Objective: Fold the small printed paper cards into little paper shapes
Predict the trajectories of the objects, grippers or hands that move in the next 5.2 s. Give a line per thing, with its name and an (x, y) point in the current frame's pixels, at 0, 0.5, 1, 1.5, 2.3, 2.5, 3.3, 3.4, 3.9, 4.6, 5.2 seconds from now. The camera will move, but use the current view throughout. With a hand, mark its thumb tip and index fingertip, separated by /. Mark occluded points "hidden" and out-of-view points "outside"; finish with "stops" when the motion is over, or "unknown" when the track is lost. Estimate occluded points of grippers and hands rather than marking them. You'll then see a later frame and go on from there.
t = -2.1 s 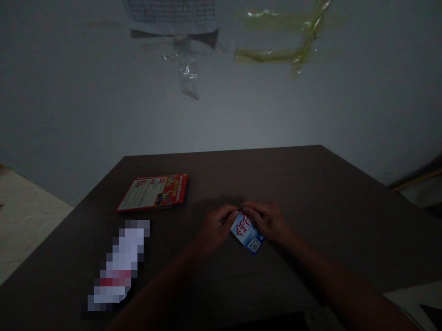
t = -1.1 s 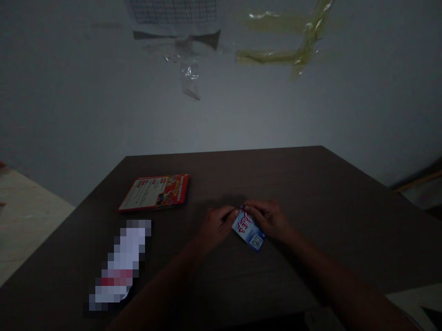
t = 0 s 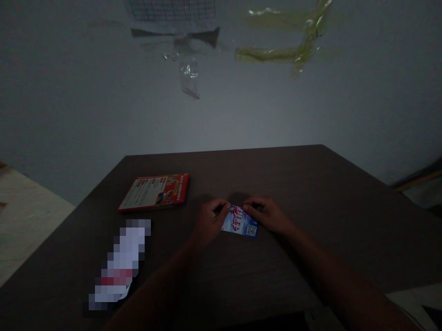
small printed paper card: (240, 221) (248, 220) (251, 218) (251, 220) (239, 214) (234, 211) (235, 208) (235, 208) (235, 210) (234, 206) (232, 200)
left hand: (230, 206)/(231, 210) (231, 213)/(235, 203) (233, 217)/(240, 207) (236, 214)/(239, 213) (226, 212)/(226, 212) (226, 211)/(226, 213) (227, 210)/(226, 211) (227, 210)/(226, 211) (227, 210)/(225, 212) (227, 208)/(227, 205) (226, 213)/(230, 215)
right hand: (245, 208)/(243, 211) (246, 205)/(247, 211) (248, 204)/(248, 209) (246, 209)/(246, 214) (256, 195)/(253, 192) (244, 217)/(241, 206) (240, 222)/(239, 210) (239, 225)/(237, 212) (239, 231)/(234, 224) (239, 228)/(229, 218) (238, 225)/(230, 219)

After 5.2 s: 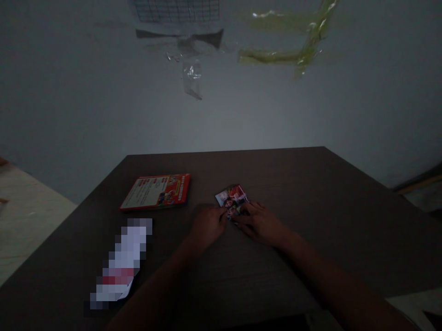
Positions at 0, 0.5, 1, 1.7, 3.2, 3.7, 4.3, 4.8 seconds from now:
left hand: (228, 214)/(232, 216) (226, 216)/(227, 219) (225, 216)/(226, 219) (226, 217)/(226, 221) (239, 228)/(241, 213) (241, 229)/(236, 214) (241, 229)/(236, 215) (245, 233)/(241, 215)
right hand: (239, 226)/(232, 220) (240, 225)/(233, 221) (240, 223)/(237, 222) (242, 219)/(243, 223) (242, 207)/(244, 214) (243, 207)/(246, 212) stops

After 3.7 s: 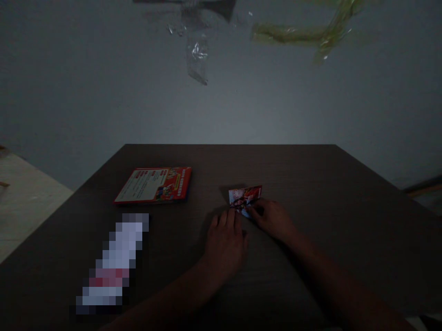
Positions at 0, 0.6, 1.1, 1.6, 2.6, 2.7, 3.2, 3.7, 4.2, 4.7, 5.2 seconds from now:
left hand: (247, 233)/(241, 215) (247, 233)/(241, 217) (251, 238)/(247, 217) (252, 238)/(248, 218) (252, 238)/(247, 220) (252, 238)/(247, 220) (252, 238)/(247, 220) (234, 226)/(234, 214) stops

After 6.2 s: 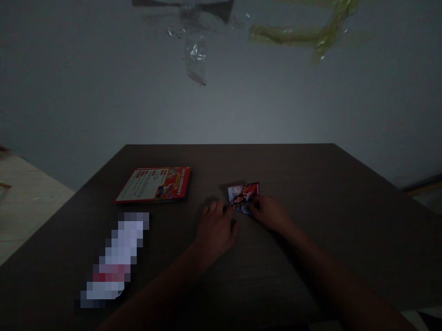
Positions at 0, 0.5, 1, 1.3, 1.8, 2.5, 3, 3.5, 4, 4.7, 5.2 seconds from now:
left hand: (236, 223)/(234, 210) (237, 222)/(234, 211) (236, 222)/(234, 210) (236, 222)/(234, 211) (236, 221)/(235, 210) (238, 221)/(237, 212) (239, 222)/(238, 211) (239, 222)/(238, 213) (239, 222)/(240, 215) (250, 233)/(251, 220) (247, 227)/(242, 212)

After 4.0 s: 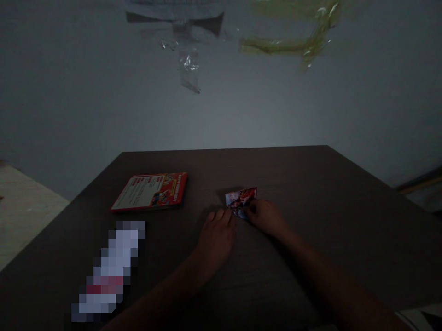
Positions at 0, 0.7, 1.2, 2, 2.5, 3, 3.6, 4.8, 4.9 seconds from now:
small printed paper card: (241, 202) (241, 203) (242, 202) (244, 206) (243, 205) (243, 207) (242, 205) (241, 214) (242, 213)
left hand: (235, 227)/(236, 219) (246, 237)/(246, 224) (242, 232)/(238, 216) (236, 226)/(236, 216) (224, 219)/(223, 215) (228, 213)/(228, 212) (227, 209)/(225, 211) (228, 227)/(229, 226) (228, 226)/(227, 226)
right hand: (245, 209)/(250, 214) (246, 209)/(250, 214) (244, 215)/(251, 214) (260, 225)/(262, 222) (260, 226)/(263, 222) (257, 224)/(262, 217) (252, 209)/(254, 201) (252, 228)/(245, 224) (251, 227)/(245, 223)

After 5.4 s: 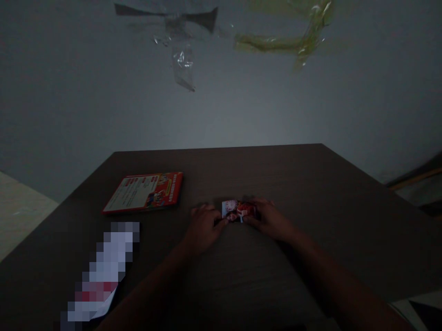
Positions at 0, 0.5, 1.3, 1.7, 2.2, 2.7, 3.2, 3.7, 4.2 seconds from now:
left hand: (227, 220)/(222, 224) (226, 220)/(223, 224) (226, 218)/(221, 223) (227, 217)/(221, 223) (226, 218)/(222, 223) (227, 219)/(221, 224) (219, 220)/(216, 214) (226, 220)/(227, 217) (227, 217)/(228, 215)
right hand: (246, 218)/(245, 212) (244, 216)/(248, 217) (236, 223)/(233, 217) (233, 229)/(233, 227) (251, 221)/(259, 228) (244, 214)/(253, 217) (244, 214)/(254, 218) (242, 215)/(239, 204) (247, 230)/(237, 224)

